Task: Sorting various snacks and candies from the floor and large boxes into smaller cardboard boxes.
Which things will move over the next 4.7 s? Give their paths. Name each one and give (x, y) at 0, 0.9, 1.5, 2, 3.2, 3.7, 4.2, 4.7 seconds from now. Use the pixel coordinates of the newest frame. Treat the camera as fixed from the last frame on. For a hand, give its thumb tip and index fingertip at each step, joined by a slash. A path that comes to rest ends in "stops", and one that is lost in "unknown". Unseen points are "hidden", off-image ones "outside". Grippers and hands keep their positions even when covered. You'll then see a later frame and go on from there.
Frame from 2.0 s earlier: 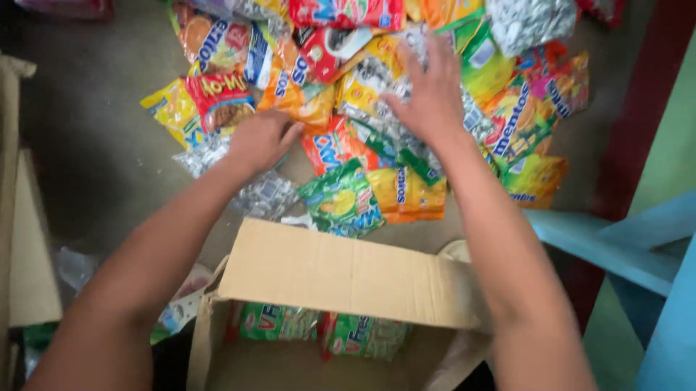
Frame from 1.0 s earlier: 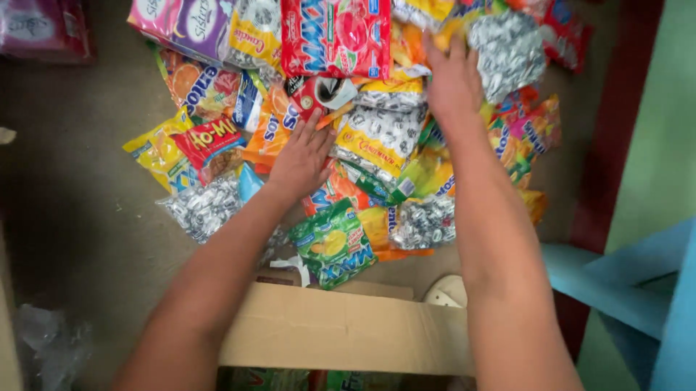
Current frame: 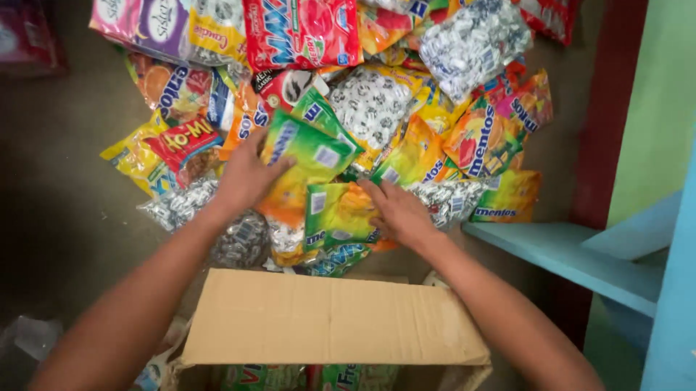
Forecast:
orange-green Mentos bag: (299, 163) (270, 165) outside outside outside outside outside outside
pair of orange-green Mentos bags: (413, 157) (413, 165) hidden hidden outside hidden hidden hidden
small green-orange Mentos bag: (339, 215) (344, 234) stops
left hand: (292, 163)/(268, 126) (268, 156)/(267, 140) outside/(217, 374) outside/(241, 376) unknown
right hand: (374, 225)/(363, 183) (433, 180)/(440, 152) outside outside/(365, 360) outside outside/(351, 385) outside (391, 388)/(377, 365)

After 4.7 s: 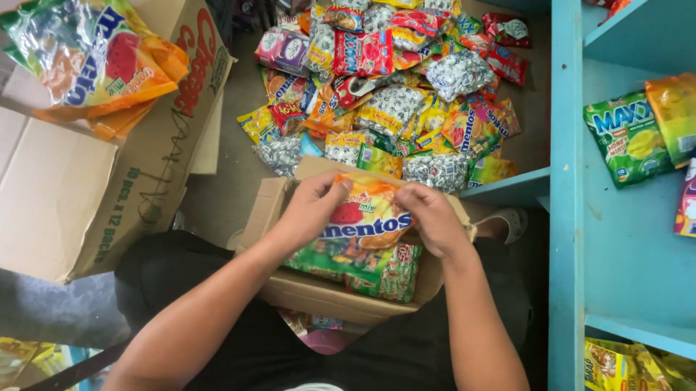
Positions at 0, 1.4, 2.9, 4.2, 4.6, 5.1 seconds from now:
orange-green Mentos bag: (353, 230) (380, 250) (385, 260) (372, 275) stops
orange-green Mentos bag: (92, 56) hidden hidden (54, 41) (365, 193) (388, 177)
left hand: (352, 183)/(360, 189) (370, 231)/(374, 220) (348, 283)/(355, 267) (118, 99)/(89, 29) (315, 193)/(352, 179) (336, 168)/(340, 172)
right hand: (396, 197)/(389, 197) (391, 250)/(391, 235) (375, 265)/(378, 243) (372, 232)/(374, 211) (416, 175)/(393, 151) (414, 193)/(412, 179)

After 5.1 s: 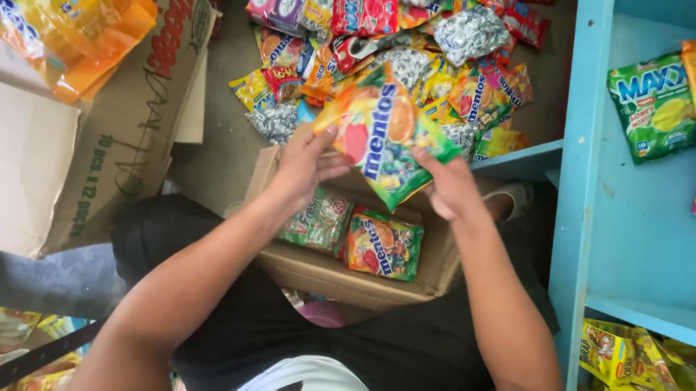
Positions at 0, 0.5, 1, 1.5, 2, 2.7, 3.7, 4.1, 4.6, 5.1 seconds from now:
orange-green Mentos bag: (383, 136) (385, 221) (384, 231) (383, 231) (382, 233) (385, 224) (391, 228) (387, 229) (383, 233) (390, 231)
green V Fresh bag: (318, 222) (318, 222) (318, 222) (318, 222) (318, 222) (319, 203) (327, 208) (324, 213) (323, 214) (311, 217)
left hand: (330, 130)/(335, 134) (361, 194)/(363, 186) (369, 223)/(371, 196) (372, 229)/(369, 199) (378, 219)/(372, 197) (343, 184)/(328, 176) (342, 190)/(331, 180) (328, 181)/(312, 180) (334, 192)/(318, 174) (375, 204)/(353, 202)
right hand: (415, 154)/(413, 139) (417, 209)/(409, 190) (393, 233)/(387, 196) (402, 246)/(389, 199) (398, 249)/(389, 200) (371, 215)/(381, 186) (372, 187)/(380, 186) (387, 192)/(400, 190) (382, 199)/(395, 194) (385, 196)/(392, 186)

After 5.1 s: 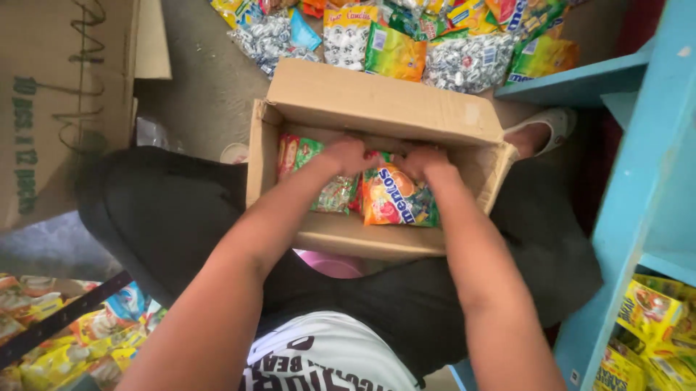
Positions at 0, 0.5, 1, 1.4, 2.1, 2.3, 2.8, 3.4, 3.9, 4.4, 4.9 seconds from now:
small Nagaraya cardboard box: (375, 163) (355, 163) (368, 190) (368, 190) (368, 190) (368, 190) (368, 190) (368, 190) (368, 190) (368, 190) (357, 198)
pair of orange-green Mentos bags: hidden hidden outside outside (387, 156) (389, 179) (368, 160) (320, 189) (325, 199) (315, 204) (318, 190)
left hand: (381, 164)/(356, 160) (359, 168)/(364, 143) outside outside (374, 147)/(377, 130) (372, 164)/(377, 145) (364, 151)/(357, 124) (299, 169)/(299, 168) (327, 186)/(310, 165) (354, 191)/(346, 165) (335, 155)/(324, 127)
right hand: (392, 153)/(400, 140) (429, 140)/(428, 123) (438, 150)/(442, 116) (448, 135)/(454, 93) (428, 125)/(419, 112) (426, 157)/(430, 114) (392, 188)/(382, 162) (346, 198)/(333, 163) (344, 204)/(335, 163) (354, 199)/(359, 190) (450, 68)/(451, 43)

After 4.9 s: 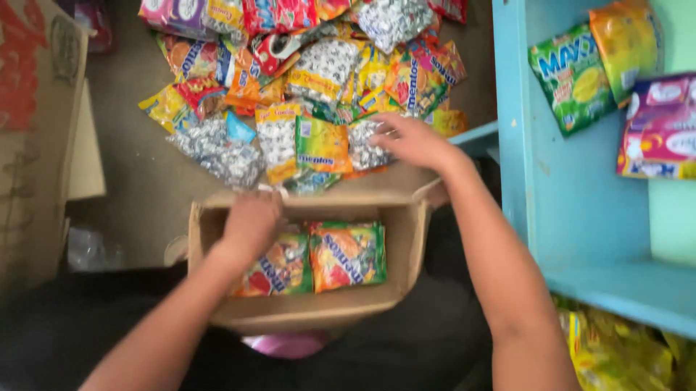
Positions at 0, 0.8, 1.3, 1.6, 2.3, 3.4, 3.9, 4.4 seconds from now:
small Nagaraya cardboard box: (310, 261) (310, 222) (319, 235) (319, 235) (319, 235) (319, 235) (319, 235) (308, 248)
bunch of fruit Mentos bags: (413, 78) (427, 64) (344, 67) (287, 148) (192, 83) (194, 99) outside hidden
yellow Maxx candy bag: (375, 92) (375, 92) (375, 92) (375, 92) (326, 126) (302, 120) outside outside
left hand: (286, 224)/(273, 200) (271, 220)/(272, 205) (277, 143)/(236, 98) (274, 165)/(275, 159) (170, 108)/(171, 109) (251, 129)/(250, 106) outside unknown
right hand: (372, 143)/(371, 121) (416, 84)/(429, 60) (380, 73)/(369, 68) (356, 69)/(357, 65) (328, 116)/(336, 88) (270, 89)/(288, 67) (393, 94)/(390, 84) (356, 200)/(350, 194)

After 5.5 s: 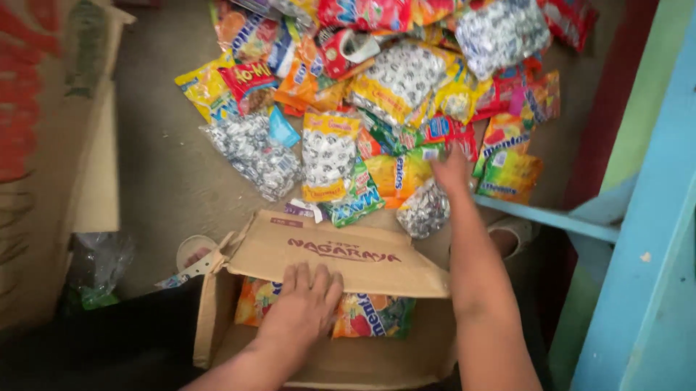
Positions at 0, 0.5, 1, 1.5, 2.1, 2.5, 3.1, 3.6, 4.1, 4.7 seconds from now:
small Nagaraya cardboard box: (326, 304) (329, 322) (347, 308) (347, 308) (347, 308) (347, 308) (347, 308) (347, 308) (338, 334) (351, 326)
small green-orange Mentos bag: (400, 174) (393, 194) (302, 223) (319, 231) (284, 211) (254, 267) (251, 315) outside outside hidden
pair of small Mentos bags: (507, 161) (507, 161) (507, 161) (522, 147) (493, 128) (296, 278) (303, 340) outside outside hidden
small yellow-edged mint candy bag: (328, 155) (328, 155) (328, 155) (328, 155) (328, 155) (328, 155) (328, 155) (328, 155) (328, 155) (328, 173)
left hand: (329, 309)/(333, 271) (349, 305)/(331, 246) (288, 253)/(278, 227) (312, 252)/(316, 217) (268, 234)/(264, 211) (319, 320)/(295, 242) (293, 292)/(299, 241) outside (338, 199)/(334, 149) (334, 171)/(334, 165)
right hand: (429, 161)/(442, 151) (391, 200)/(400, 190) (386, 175)/(371, 178) (478, 160)/(519, 145) (498, 153)/(506, 129) (338, 337)/(299, 324) outside (436, 374)/(439, 329) (389, 312)/(397, 279) (398, 298)/(389, 288)

